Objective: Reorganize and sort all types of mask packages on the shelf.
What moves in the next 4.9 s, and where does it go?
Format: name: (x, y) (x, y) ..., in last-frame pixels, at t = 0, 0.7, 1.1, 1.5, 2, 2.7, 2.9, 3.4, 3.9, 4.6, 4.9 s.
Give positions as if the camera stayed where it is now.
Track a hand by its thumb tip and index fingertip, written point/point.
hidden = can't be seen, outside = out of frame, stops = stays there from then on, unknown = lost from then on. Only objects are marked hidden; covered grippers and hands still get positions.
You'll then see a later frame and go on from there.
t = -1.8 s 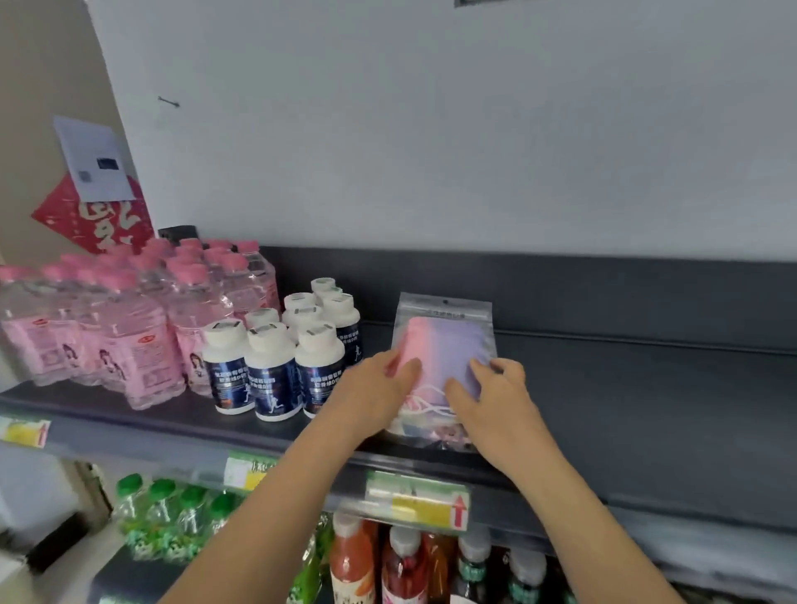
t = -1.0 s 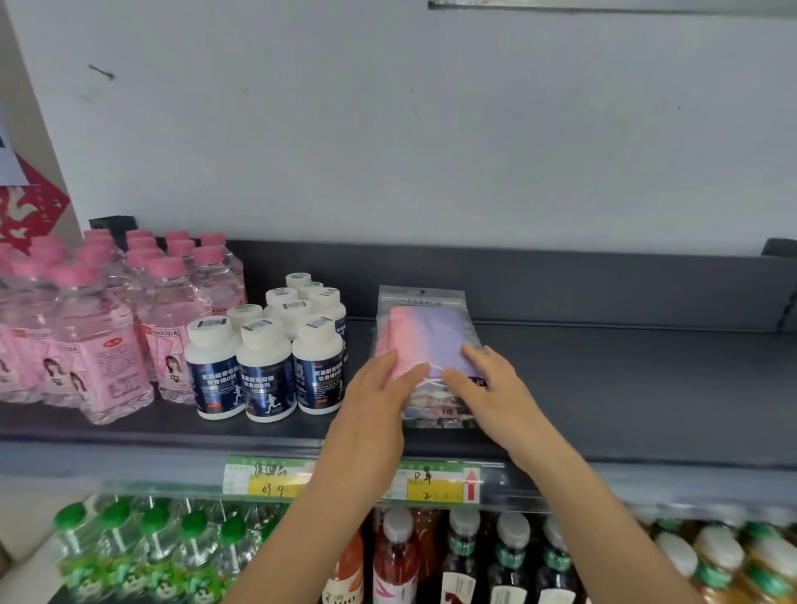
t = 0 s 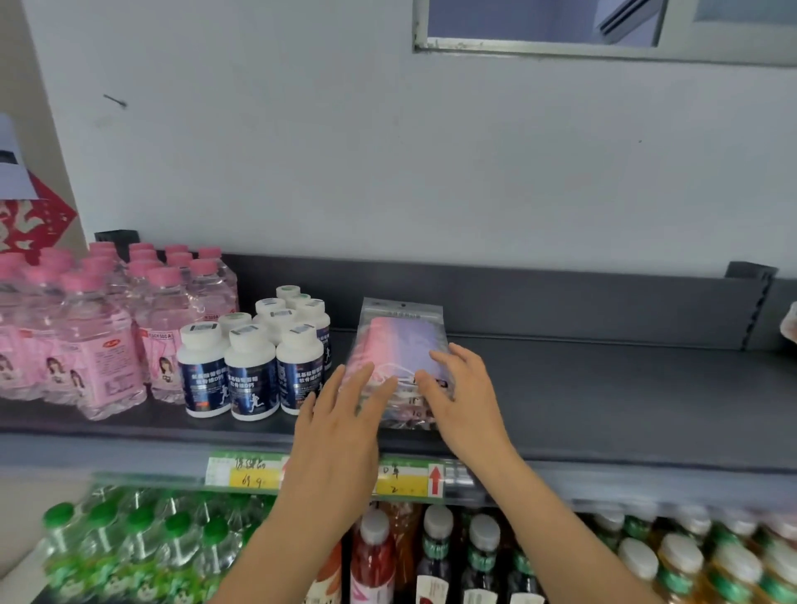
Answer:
left hand: (356, 461)/(386, 390) (766, 522)/(789, 491) outside outside outside outside outside outside outside outside outside
right hand: (417, 369)/(428, 345) outside outside outside outside outside outside outside outside outside outside

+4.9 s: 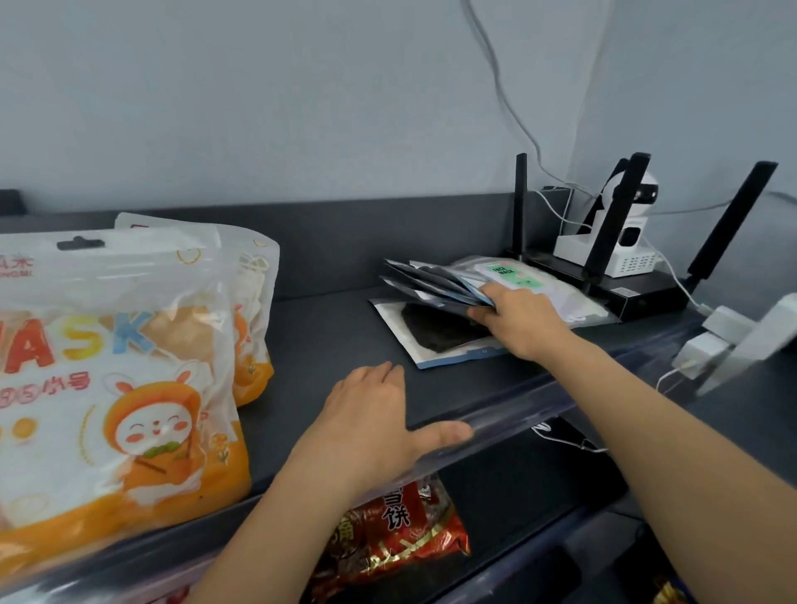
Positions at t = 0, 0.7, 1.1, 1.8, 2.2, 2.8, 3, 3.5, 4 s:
stack of black mask packs: (436, 305) (444, 304) (458, 313) (457, 292) (436, 319) (427, 283) (435, 285) (449, 266) (430, 294)
left hand: (472, 433)/(403, 357) (392, 252)/(384, 312) (460, 313)/(447, 319) (460, 320)/(405, 274) (425, 346)/(393, 330) (408, 354)/(355, 285) (409, 356)/(324, 266) (436, 342)/(346, 251) (426, 386)/(357, 271)
right hand: (469, 304)/(479, 298) (472, 304)/(482, 297) (467, 355)/(471, 313) (477, 318)/(486, 287) (461, 323)/(461, 315) (461, 326)/(508, 235) (458, 352)/(540, 239) (460, 338)/(559, 241) (457, 371)/(530, 254)

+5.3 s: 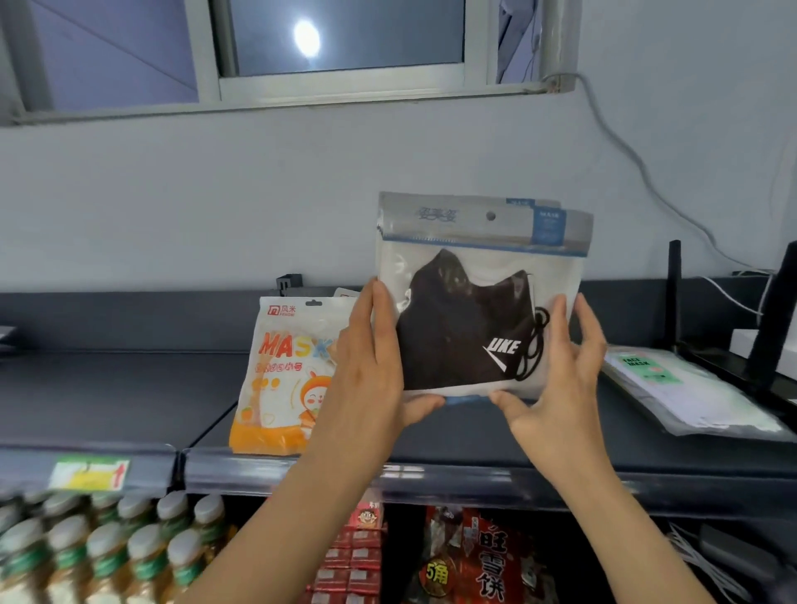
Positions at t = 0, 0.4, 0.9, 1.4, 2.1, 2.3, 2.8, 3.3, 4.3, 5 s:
stack of black mask packs: (479, 299) (273, 308) outside outside (121, 374) (132, 377) (118, 373) (157, 364) (144, 358) (142, 370)
left hand: (441, 406)/(375, 294) (254, 419)/(166, 299) outside outside (94, 412)/(107, 377) (115, 405)/(123, 361) (115, 412)/(135, 362) (147, 401)/(168, 358) (136, 399)/(159, 362) (134, 398)/(158, 363)
right hand: (488, 394)/(548, 296) (319, 403)/(358, 295) outside/(16, 364) outside (136, 394)/(175, 358) (142, 390)/(174, 365) (99, 416)/(152, 362) (155, 399)/(190, 356) (150, 396)/(163, 362) (197, 430)/(201, 407)

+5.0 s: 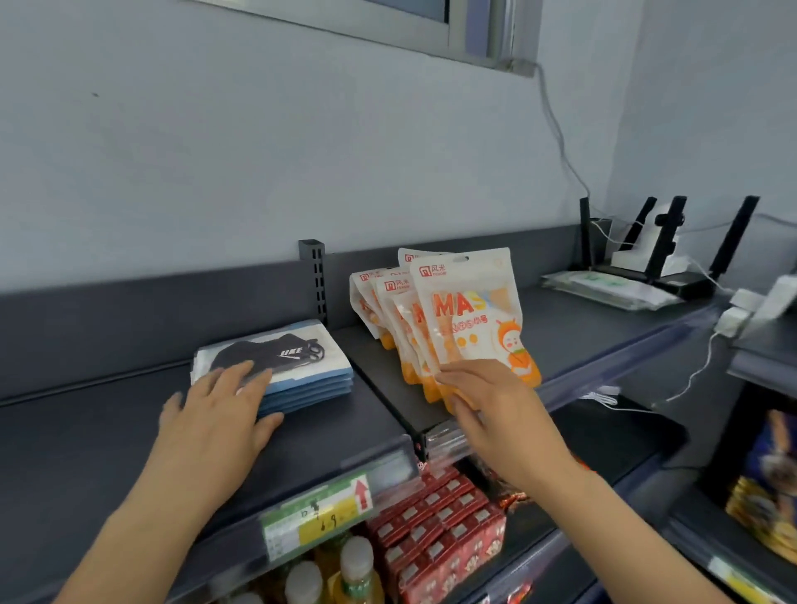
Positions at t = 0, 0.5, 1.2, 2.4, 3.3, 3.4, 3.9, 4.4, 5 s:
bunch of orange MASK pouches: (476, 321) (496, 323) (499, 311) (516, 301) (534, 308) (525, 313) (326, 388) outside outside
left hand: (284, 415)/(270, 367) (507, 352)/(436, 316) (493, 348)/(451, 311) (522, 350)/(459, 306) (541, 375)/(484, 323) (533, 383)/(486, 329) (359, 477)/(204, 445) outside outside
right hand: (452, 401)/(436, 380) (562, 361)/(565, 309) (513, 353)/(519, 293) (513, 341)/(542, 282) (506, 374)/(536, 297) (495, 381)/(523, 301) (325, 469)/(354, 354) outside outside

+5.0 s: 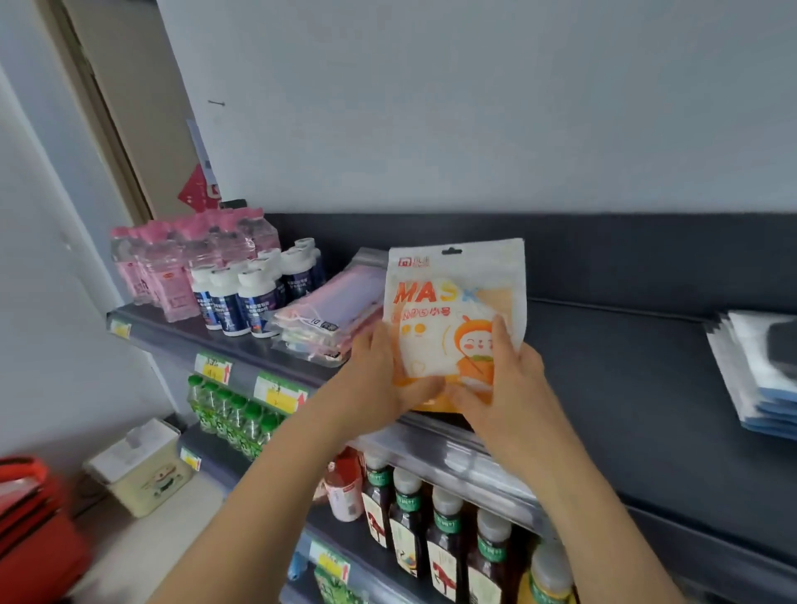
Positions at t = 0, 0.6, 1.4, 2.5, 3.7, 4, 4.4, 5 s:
bunch of orange MASK pouches: (455, 324) (480, 333) (490, 310) (479, 298) (455, 291) stops
left hand: (447, 382)/(408, 327) (432, 390)/(437, 299) (423, 340)/(446, 296) (430, 332)/(448, 285) (719, 552)/(738, 490) outside unknown
right hand: (446, 372)/(500, 300) (433, 375)/(471, 311) (439, 345)/(478, 296) (417, 335)/(471, 283) outside unknown

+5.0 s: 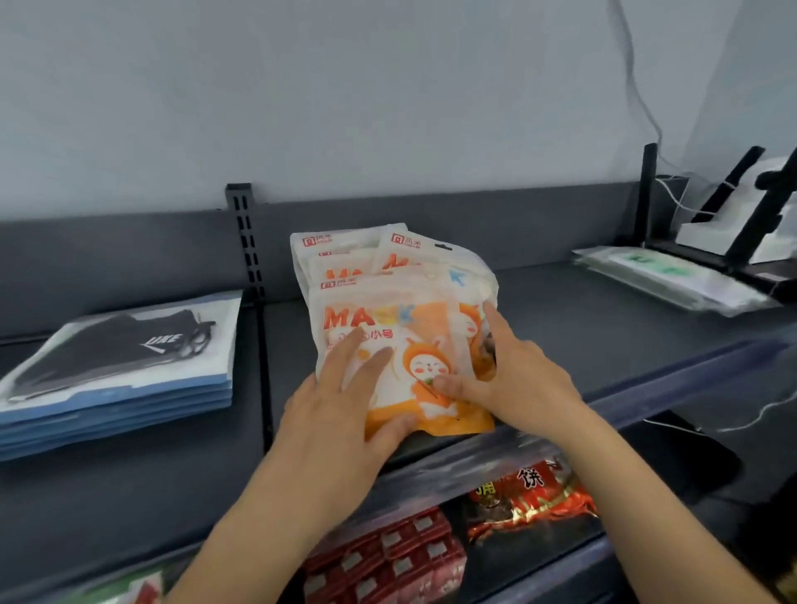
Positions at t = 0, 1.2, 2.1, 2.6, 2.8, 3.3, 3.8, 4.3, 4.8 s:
bunch of orange MASK pouches: (398, 349) (455, 294) (520, 286) (577, 267) (570, 269) (565, 270) (562, 268) (536, 249) (312, 321)
bunch of orange MASK pouches: (339, 264) (339, 264) (339, 264) (412, 323) (406, 318) (356, 302) (381, 241) (244, 201) outside
left hand: (417, 405)/(389, 328) (497, 360)/(421, 295) (523, 329)/(489, 285) (457, 328)/(391, 303) (456, 323)/(387, 294) (381, 317)/(349, 329) (429, 281)/(407, 262) (308, 284)/(304, 284) unknown
right hand: (426, 380)/(480, 294) (528, 325)/(528, 317) (558, 337)/(583, 280) (600, 296)/(627, 277) (597, 299)/(618, 278) (592, 299)/(617, 279) (593, 300)/(613, 279) (567, 301)/(600, 266) (340, 413)/(377, 328)

